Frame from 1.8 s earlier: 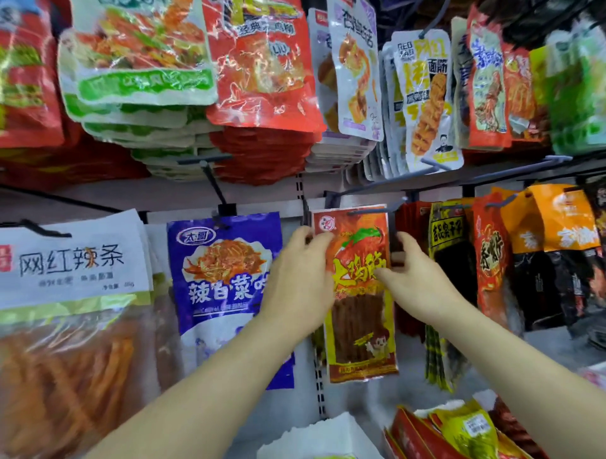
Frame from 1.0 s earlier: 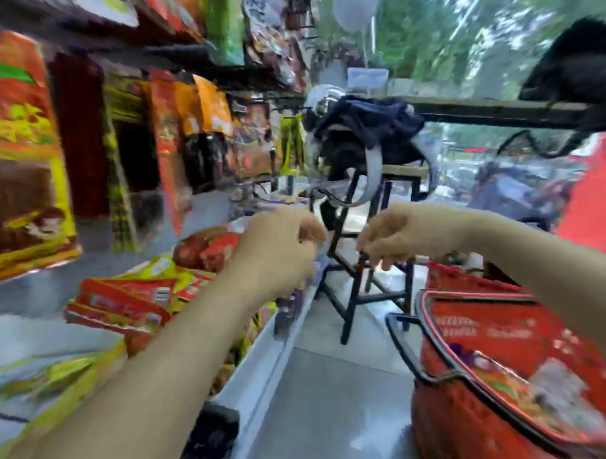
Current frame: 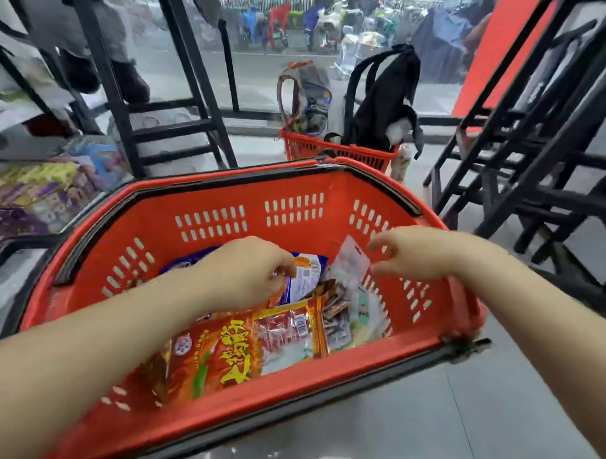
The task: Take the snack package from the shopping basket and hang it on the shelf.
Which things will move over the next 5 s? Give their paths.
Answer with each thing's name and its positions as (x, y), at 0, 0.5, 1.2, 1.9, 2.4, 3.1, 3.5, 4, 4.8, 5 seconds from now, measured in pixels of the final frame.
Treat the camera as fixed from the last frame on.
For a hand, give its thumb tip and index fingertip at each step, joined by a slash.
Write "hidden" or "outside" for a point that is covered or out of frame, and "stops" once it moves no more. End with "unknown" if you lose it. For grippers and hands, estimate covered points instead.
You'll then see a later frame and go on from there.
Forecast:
long white and green snack pouch: hidden hidden hidden (297, 296) (243, 150) (304, 208) (310, 219) (324, 208) (304, 123) (320, 60)
long white and green snack pouch: (348, 265) (348, 265) (348, 265) (333, 240) (326, 219) (333, 243) (334, 247) (341, 234) hidden hidden
small red and white snack packet: hidden hidden hidden hidden hidden hidden (212, 183) (159, 125) (234, 163) (242, 111)
small red and white snack packet: hidden hidden hidden (311, 262) (284, 245) (253, 167) (234, 206) (222, 151) (317, 184) (329, 134)
small red and white snack packet: hidden hidden hidden (345, 275) (327, 266) (285, 254) (260, 246) (278, 233) (278, 156) (287, 105)
left hand: (285, 271)/(298, 270) (258, 320)/(294, 311) (265, 317)/(270, 319) (270, 307)/(259, 306) (233, 102)/(228, 110) (277, 208)/(283, 202) (250, 200)/(253, 171) (216, 137)/(197, 99) (286, 194)/(303, 206) (302, 203)/(306, 168)
right hand: (369, 266)/(366, 246) (403, 372)/(353, 308) (337, 329)/(317, 328) (344, 250)/(350, 244) (332, 228)/(331, 223) (310, 213)/(305, 200) (315, 218)/(306, 203) (325, 201)/(362, 117) (294, 162)/(281, 170) (302, 104)/(299, 115)

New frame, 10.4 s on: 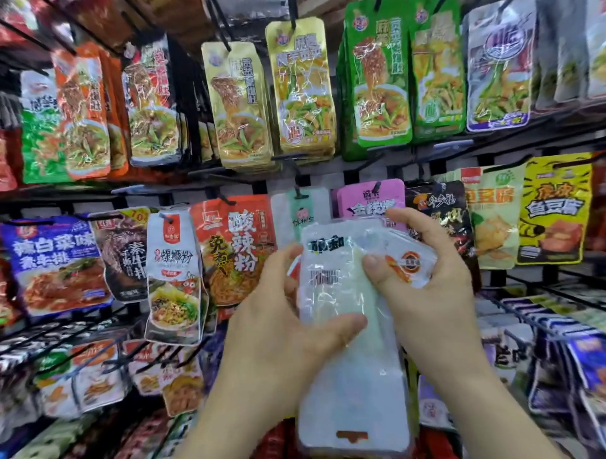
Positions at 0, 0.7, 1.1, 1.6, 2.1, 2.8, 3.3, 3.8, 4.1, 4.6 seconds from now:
long white and green snack pouch: (350, 331) (296, 296) (346, 331) (342, 353) (317, 314) (311, 277) (307, 255) (309, 257) (303, 231) (303, 231)
small red and white snack packet: hidden hidden hidden hidden hidden hidden (364, 251) (341, 256) (341, 255) hidden
small red and white snack packet: (405, 265) (384, 315) (397, 382) (402, 400) (385, 344) (374, 303) (448, 281) (402, 285) (394, 291) (348, 287)
small red and white snack packet: hidden hidden hidden hidden hidden (346, 360) (386, 306) (353, 305) (343, 306) (328, 365)
left hand: (378, 315)/(325, 248) (282, 275)/(254, 231) (312, 322)/(328, 316) (292, 333)/(329, 350) (304, 210)/(301, 213) (293, 194)/(296, 197) (284, 234)/(270, 184) (327, 273)/(325, 202) (316, 233)/(322, 229) (366, 306)/(350, 281)
right hand: (364, 254)/(382, 214) (365, 277)/(377, 236) (374, 305)/(369, 296) (360, 284)/(375, 320) (336, 265)/(343, 272) (334, 243)/(340, 255) (403, 214)/(419, 215) (379, 230)/(385, 233) (383, 236)/(392, 238) (375, 277)/(398, 217)

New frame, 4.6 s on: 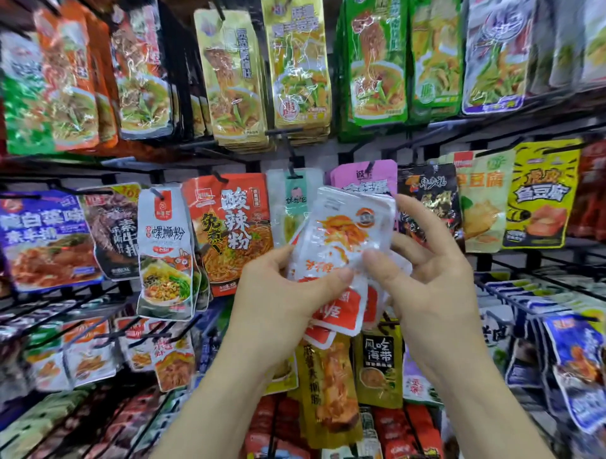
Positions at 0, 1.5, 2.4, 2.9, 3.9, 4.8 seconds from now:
small red and white snack packet: hidden outside (17, 450) (57, 397) (110, 354) (97, 353)
small red and white snack packet: (339, 260) outside outside (9, 418) (41, 402) (8, 423)
small red and white snack packet: (317, 333) outside outside outside (38, 381) outside
left hand: (356, 279)/(341, 255) outside outside (21, 439)/(10, 419) (37, 422)/(45, 391) (8, 415)/(34, 364)
right hand: (365, 250)/(391, 193) outside (14, 454)/(5, 421) (73, 354)/(74, 358) (121, 341)/(124, 373) outside/(32, 392)

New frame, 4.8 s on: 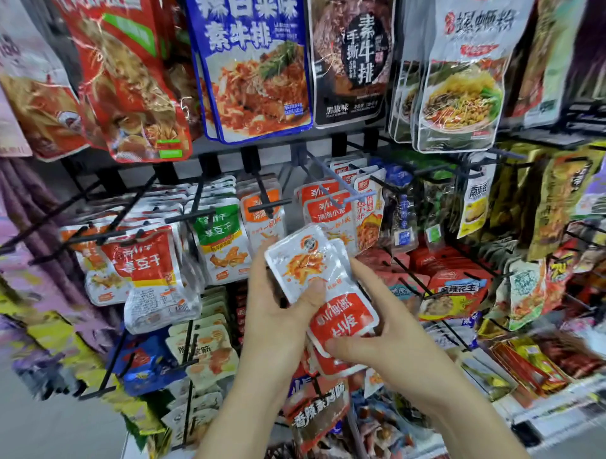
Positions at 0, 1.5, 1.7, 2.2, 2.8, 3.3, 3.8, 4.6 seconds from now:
small red and white snack packet: (320, 289) (370, 300) (360, 272) (355, 252) (359, 242) (364, 236) (339, 222) (343, 189)
small red and white snack packet: (336, 362) (403, 281) (402, 258) (414, 268) (430, 275) (449, 288) (410, 304) (399, 286)
small red and white snack packet: hidden (430, 235) (432, 221) (436, 220) (449, 224) (455, 226) (411, 241) (430, 227)
left hand: (325, 279)/(286, 232) (349, 250)/(359, 252) (344, 222)/(354, 219) (349, 205)/(348, 199) (351, 203)/(358, 187) (339, 213)/(331, 209) (313, 220)/(318, 199) (377, 317)/(393, 284)
right hand: (321, 344)/(333, 253) (377, 290)/(387, 271) (392, 267)/(395, 251) (398, 271)/(399, 266) (412, 275)/(426, 236) (458, 289)/(462, 223) (418, 299)/(410, 242) (409, 268)/(416, 230)

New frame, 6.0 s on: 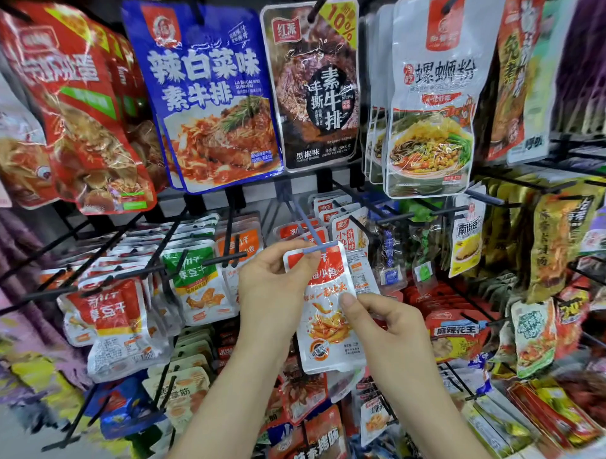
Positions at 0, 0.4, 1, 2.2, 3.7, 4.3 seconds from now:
small red and white snack packet: (325, 310) (325, 305) (326, 307) (310, 264) (301, 234) (301, 234)
small red and white snack packet: (362, 276) (361, 274) (362, 276) (386, 304) (321, 302) (327, 306)
left hand: (317, 250)/(323, 240) (314, 253)/(316, 244) (317, 249)/(321, 246) (290, 257)/(301, 230) (311, 249)/(319, 244) (311, 247)/(316, 243)
right hand: (343, 289)/(356, 336) (341, 287)/(358, 335) (339, 289)/(357, 334) (393, 319)/(388, 291) (327, 248)/(318, 253) (327, 247)/(315, 258)

